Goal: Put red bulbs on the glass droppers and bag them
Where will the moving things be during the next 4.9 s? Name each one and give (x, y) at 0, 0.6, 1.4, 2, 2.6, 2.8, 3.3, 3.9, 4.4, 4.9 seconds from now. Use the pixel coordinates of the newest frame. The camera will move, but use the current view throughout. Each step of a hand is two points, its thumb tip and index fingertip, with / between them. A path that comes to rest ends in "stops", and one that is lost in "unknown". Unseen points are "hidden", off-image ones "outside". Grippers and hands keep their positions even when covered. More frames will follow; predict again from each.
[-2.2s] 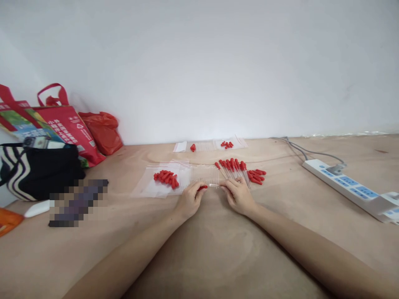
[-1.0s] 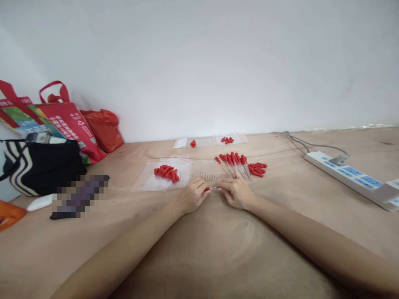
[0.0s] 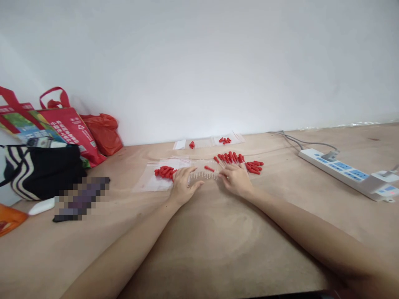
red rubber bulb: (209, 169) (217, 159) hidden hidden hidden hidden hidden hidden hidden hidden
red rubber bulb: hidden hidden hidden (202, 183) (205, 184) (204, 186) (205, 192) (206, 184) (223, 158) hidden
glass dropper tube: hidden hidden hidden (216, 184) (215, 186) (215, 186) (214, 191) (217, 185) (227, 165) hidden
left hand: (202, 181)/(198, 170) (194, 176)/(192, 169) (175, 171)/(171, 177) (203, 185)/(206, 185) (206, 185)/(207, 186) (206, 187)/(208, 189) (209, 192)/(208, 195) (204, 186)/(204, 180) (201, 188)/(200, 190) (186, 176)/(182, 175)
right hand: (220, 175)/(221, 177) (221, 164)/(225, 164) (218, 167)/(221, 171) (224, 187)/(220, 187) (221, 187)/(217, 188) (220, 187)/(215, 188) (220, 190)/(217, 194) (222, 187)/(221, 189) (225, 163)/(226, 163) (217, 170)/(221, 171)

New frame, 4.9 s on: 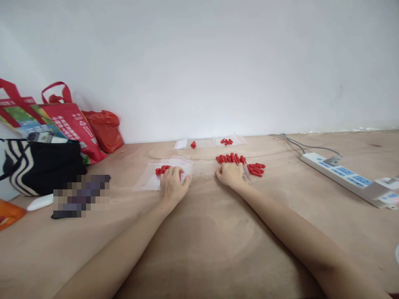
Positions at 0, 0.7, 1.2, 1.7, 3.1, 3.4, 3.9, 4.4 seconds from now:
red rubber bulb: hidden (174, 174) (203, 189) (207, 186) (206, 190) (219, 167) (225, 158) hidden
glass dropper tube: hidden (217, 169) (222, 182) (219, 186) (216, 191) (228, 174) (228, 165) hidden
left hand: (188, 176)/(184, 175) (179, 171)/(176, 172) (204, 192)/(204, 186) (206, 186)/(208, 187) (209, 191)/(210, 192) (202, 188)/(203, 180) (203, 189)/(204, 188) (182, 175)/(176, 175)
right hand: (219, 170)/(222, 172) (220, 174)/(222, 175) (230, 185)/(222, 183) (224, 187)/(222, 189) (218, 192)/(215, 194) (230, 179)/(226, 178) (228, 162)/(229, 163) (214, 168)/(219, 170)

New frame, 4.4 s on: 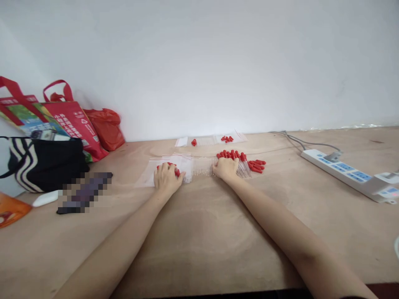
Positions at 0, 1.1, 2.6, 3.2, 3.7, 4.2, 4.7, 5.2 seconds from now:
red rubber bulb: hidden (204, 186) (207, 192) (217, 162) (217, 157) hidden hidden hidden
glass dropper tube: hidden (224, 175) (217, 190) (225, 170) hidden hidden hidden hidden
red rubber bulb: hidden hidden hidden hidden hidden hidden (200, 181) (207, 186)
glass dropper tube: hidden hidden hidden hidden hidden hidden (224, 167) (219, 184)
left hand: (183, 172)/(176, 172) (207, 188)/(207, 183) (212, 191)/(212, 194) (203, 185)/(203, 178) (203, 186)/(203, 185) (179, 170)/(175, 172) (198, 182)/(197, 182) (207, 187)/(209, 187)
right hand: (215, 164)/(219, 167) (229, 178)/(224, 176) (222, 190)/(217, 192) (226, 173)/(224, 174) (219, 163)/(220, 163) (215, 165)/(217, 168) (224, 170)/(223, 170) (225, 186)/(221, 185)

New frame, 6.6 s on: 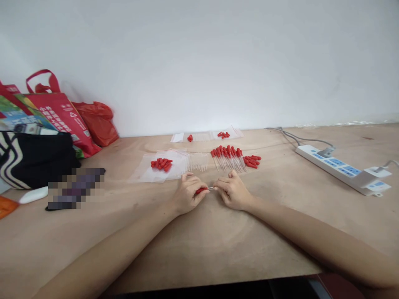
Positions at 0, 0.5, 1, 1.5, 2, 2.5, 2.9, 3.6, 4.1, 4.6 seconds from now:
red rubber bulb: (201, 190) (203, 179) (214, 154) hidden hidden hidden hidden hidden hidden hidden
glass dropper tube: (213, 189) (214, 179) hidden hidden hidden hidden hidden hidden hidden hidden
red rubber bulb: hidden hidden hidden hidden hidden (186, 170) (201, 186) (203, 181) (203, 186) (203, 190)
glass dropper tube: hidden hidden hidden hidden hidden (215, 166) (219, 178) (215, 182) (215, 185) (214, 189)
left hand: (208, 191)/(207, 193) (203, 183)/(200, 177) (199, 183)/(198, 180) (195, 179)/(194, 176) (171, 169)/(167, 168) (184, 172)/(182, 174) (202, 185)/(204, 186) (204, 183)/(207, 183) (206, 186)/(207, 188) (208, 190)/(208, 193)
right hand: (217, 188)/(214, 192) (220, 180)/(214, 180) (218, 156)/(218, 156) (212, 158)/(214, 159) (206, 161)/(209, 163) (220, 171)/(219, 170) (226, 180)/(221, 179) (221, 183)/(218, 184) (220, 186)/(216, 186) (220, 189)/(216, 190)

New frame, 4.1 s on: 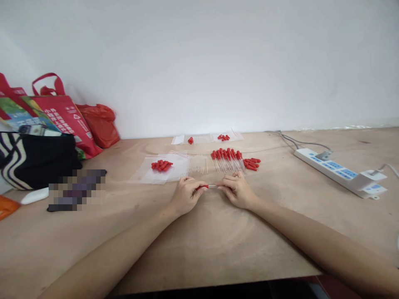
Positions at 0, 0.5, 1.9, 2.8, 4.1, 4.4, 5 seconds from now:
red rubber bulb: (204, 187) (204, 191) (211, 154) (207, 156) stops
glass dropper tube: (215, 187) (215, 191) hidden hidden (213, 166) stops
red rubber bulb: hidden hidden hidden (175, 171) (204, 183) (204, 183) (206, 190)
glass dropper tube: hidden hidden hidden hidden (217, 181) (216, 183) (215, 189)
left hand: (207, 187)/(208, 190) (208, 192)/(208, 194) (172, 168)/(169, 164) (180, 170)/(174, 162) (206, 185)/(209, 183) (205, 185)/(209, 183) (208, 190)/(209, 192)
right hand: (220, 187)/(216, 187) (220, 190)/(216, 192) (214, 161)/(214, 158) (209, 166)/(210, 169) (222, 184)/(219, 185) (221, 186)/(217, 187) (222, 189)/(218, 190)

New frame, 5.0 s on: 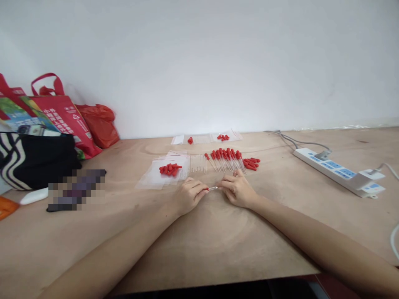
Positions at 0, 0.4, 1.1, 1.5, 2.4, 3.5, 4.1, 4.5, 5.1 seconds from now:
red rubber bulb: (206, 189) (205, 193) (203, 188) (211, 154) hidden hidden hidden hidden hidden
glass dropper tube: (215, 189) (215, 192) (213, 190) (216, 162) hidden hidden hidden hidden hidden
red rubber bulb: hidden hidden hidden hidden hidden (203, 178) (203, 181) (206, 189) (205, 190)
glass dropper tube: hidden hidden hidden hidden hidden (219, 178) (215, 183) (215, 187) (213, 189)
left hand: (208, 190)/(209, 192) (209, 193)/(209, 195) (205, 187)/(206, 185) (199, 185)/(199, 186) (175, 166)/(176, 163) (200, 181)/(207, 179) (204, 182)/(207, 183) (207, 189)/(208, 191) (208, 190)/(208, 192)
right hand: (221, 188)/(218, 190) (219, 190)/(217, 194) (215, 191)/(216, 193) (214, 159)/(216, 158) (205, 163)/(207, 166) (223, 182)/(215, 180) (220, 186)/(210, 182) (222, 187)/(212, 188) (216, 188)/(213, 193)

